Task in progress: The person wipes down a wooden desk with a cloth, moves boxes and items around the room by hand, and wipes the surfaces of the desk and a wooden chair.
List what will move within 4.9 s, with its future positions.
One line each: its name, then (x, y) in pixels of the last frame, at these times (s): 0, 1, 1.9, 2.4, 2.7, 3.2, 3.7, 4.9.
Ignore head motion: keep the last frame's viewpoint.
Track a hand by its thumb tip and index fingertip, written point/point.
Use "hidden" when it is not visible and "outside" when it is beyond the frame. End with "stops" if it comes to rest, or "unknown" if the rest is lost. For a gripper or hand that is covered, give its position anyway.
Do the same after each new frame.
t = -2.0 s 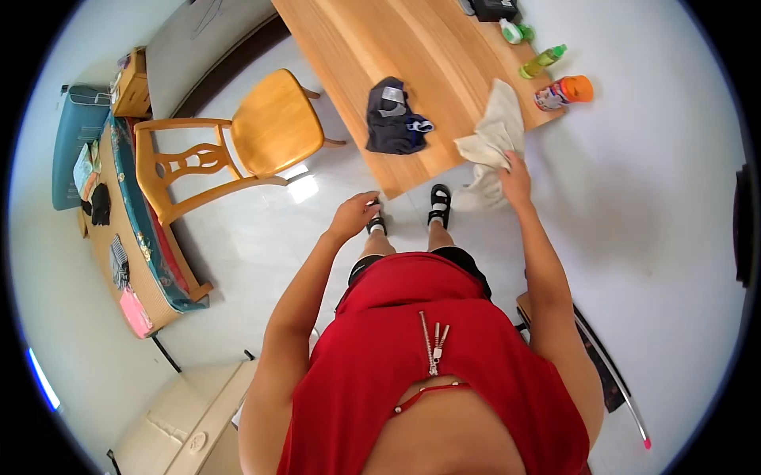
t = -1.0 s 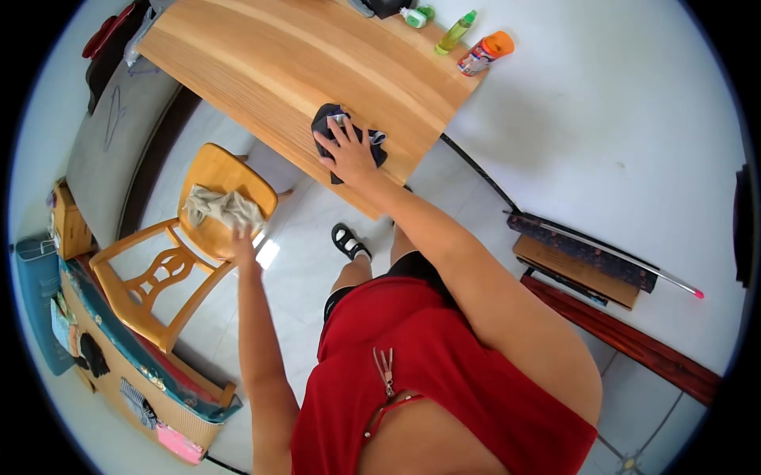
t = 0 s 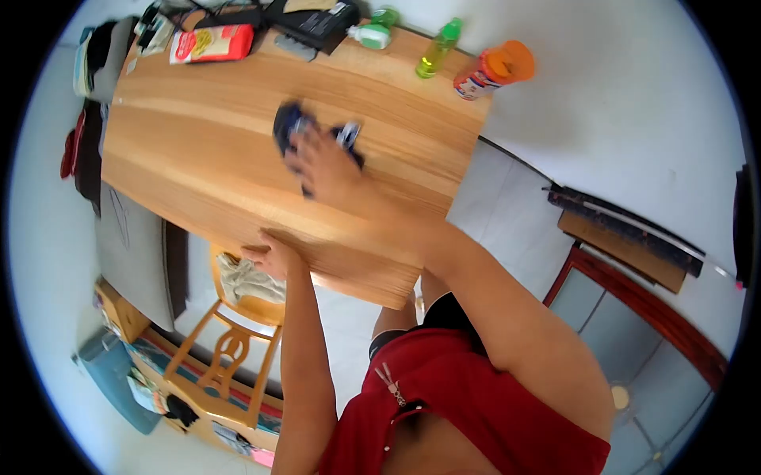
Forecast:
dark gray cloth with blue trim: (314, 142) (442, 226) (430, 211) (424, 161) (409, 230) (415, 160) (346, 109) (306, 182)
left hand: (260, 231)/(241, 252) (430, 183)/(426, 154) unknown
right hand: (304, 182)/(293, 158) (438, 233)/(438, 213) (427, 209)/(426, 200) (431, 152)/(427, 148) (421, 214)/(411, 208) (397, 188)/(405, 159) (328, 144)/(329, 110) (299, 213)/(286, 185)

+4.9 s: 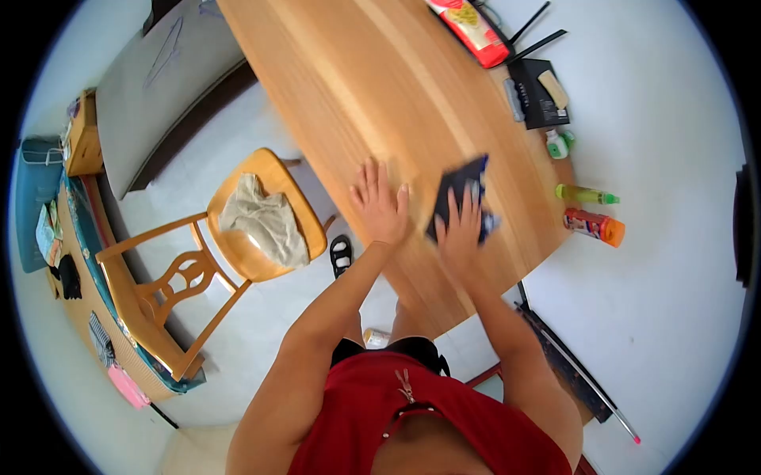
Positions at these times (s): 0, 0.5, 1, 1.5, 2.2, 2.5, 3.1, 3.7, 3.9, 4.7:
dark gray cloth with blue trim: (461, 201) (311, 130) (367, 203) (363, 106) (384, 24) outside (485, 147) (474, 139) stops
red and white noodle packet: (471, 28) (471, 28) (471, 28) (471, 28) (471, 28) (471, 28) (471, 28) (460, 25) (467, 33) (560, 103)
left hand: (402, 188)/(381, 163) (292, 217)/(279, 202) (292, 158)/(309, 157) (287, 107)/(278, 109) (303, 97)/(269, 113) (305, 96)/(271, 113) (306, 96)/(273, 114) (310, 95)/(273, 112) (314, 93)/(278, 110) (308, 95)/(274, 114)
right hand: (438, 218)/(452, 191) (300, 161)/(292, 133) (351, 238)/(347, 205) (393, 89)/(376, 89) (369, 32)/(376, 12) (368, 4)/outside (462, 157)/(484, 143) (454, 30)/(469, 9) (465, 41)/(480, 20) (474, 132)/(493, 103)

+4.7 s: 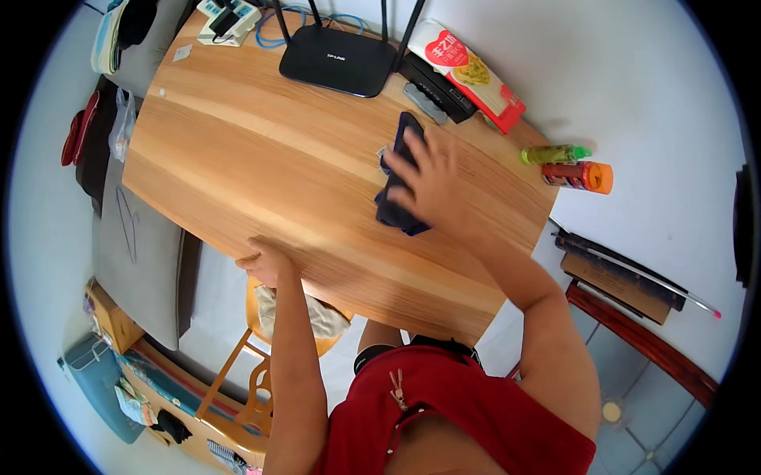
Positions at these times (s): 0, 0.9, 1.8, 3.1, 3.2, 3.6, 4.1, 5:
dark gray cloth with blue trim: (403, 178) (266, 118) (265, 202) (390, 317) (408, 324) (336, 441) (277, 452) (212, 409)
left hand: (249, 241)/(239, 264) (249, 242)/(239, 264) (243, 252)/(239, 259) (354, 422)/(350, 413) (357, 432)/(353, 423) (294, 467)/(286, 461) (286, 464)/(286, 443) (217, 447)/(209, 435)
right hand: (395, 192)/(395, 152) (254, 147)/(244, 125) (261, 234)/(247, 211) (406, 334)/(381, 336) (422, 340)/(402, 341) (342, 445)/(320, 438) (283, 454)/(267, 448) (212, 414)/(206, 397)

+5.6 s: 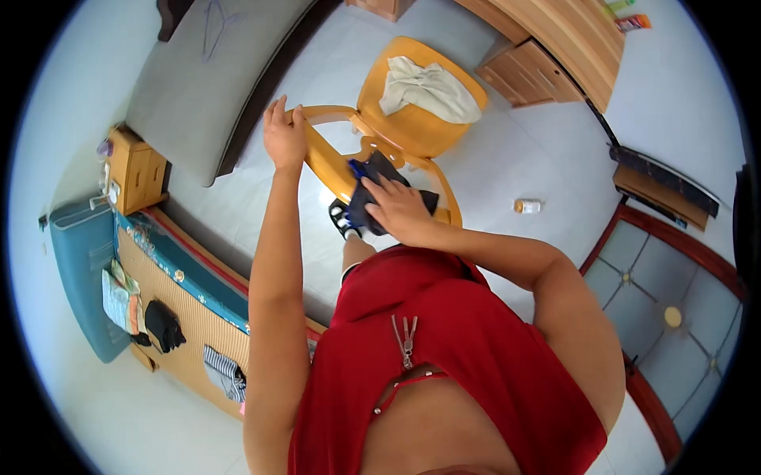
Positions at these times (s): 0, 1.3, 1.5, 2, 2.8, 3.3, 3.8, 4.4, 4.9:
dark gray cloth with blue trim: (383, 194) (448, 204) (483, 194) (434, 183) (360, 19) outside outside outside outside
left hand: (299, 107)/(286, 98) (326, 129)/(324, 113) (356, 139)/(356, 116) (367, 124)/(378, 111) outside/(327, 12) outside outside outside outside
right hand: (370, 208)/(369, 178) (448, 220)/(430, 196) (481, 216)/(469, 188) (411, 208)/(417, 168) (391, 10)/(378, 12) outside outside outside outside

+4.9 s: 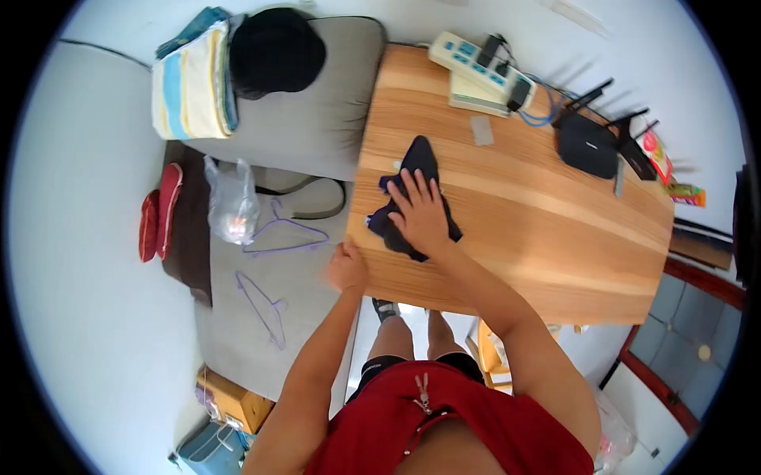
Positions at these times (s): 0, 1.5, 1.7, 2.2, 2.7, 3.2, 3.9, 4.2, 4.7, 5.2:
dark gray cloth with blue trim: (413, 202) (387, 268) (373, 274) (308, 297) (353, 242) (383, 171) (369, 228) (389, 210) (349, 252) (373, 190)
left hand: (348, 239)/(345, 247) (328, 240)/(344, 225) (317, 254)/(340, 235) (295, 303)/(317, 289) (337, 248)/(361, 230) (384, 168)/(386, 153) (366, 226)/(374, 214) (384, 204)/(392, 201) (353, 266)/(356, 241) (370, 188)/(380, 165)
right hand: (392, 214)/(391, 183) (358, 277)/(373, 252) (343, 284)/(354, 266) (307, 308)/(310, 293) (379, 271)/(388, 254) (369, 270)/(379, 253) (371, 271)/(383, 256) (374, 271)/(385, 258) stops

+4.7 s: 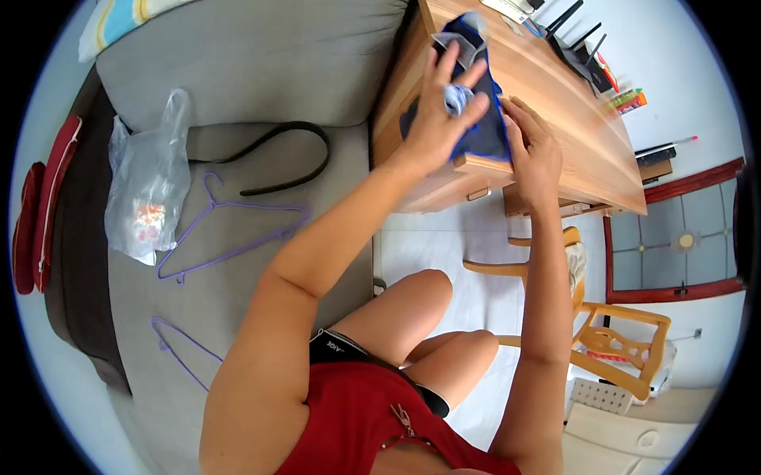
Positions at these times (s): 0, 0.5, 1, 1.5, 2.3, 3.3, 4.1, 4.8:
dark gray cloth with blue trim: (461, 93) (442, 46) (472, 206) (520, 233) (478, 185) (456, 214) (461, 182) (450, 201)
left hand: (487, 102)/(478, 63) (456, 26)/(455, 12) (507, 188)/(507, 152) (537, 155)/(541, 127) (533, 168)/(519, 115) (469, 266)/(495, 248) (446, 195)/(464, 188) (439, 212)/(450, 210)
right hand: (508, 119)/(509, 104) (510, 117)/(510, 110) (520, 235)/(551, 205) (540, 231)/(550, 223) (458, 176)/(480, 169) (469, 211)/(460, 194) (534, 292)/(523, 281) (537, 286)/(530, 283)

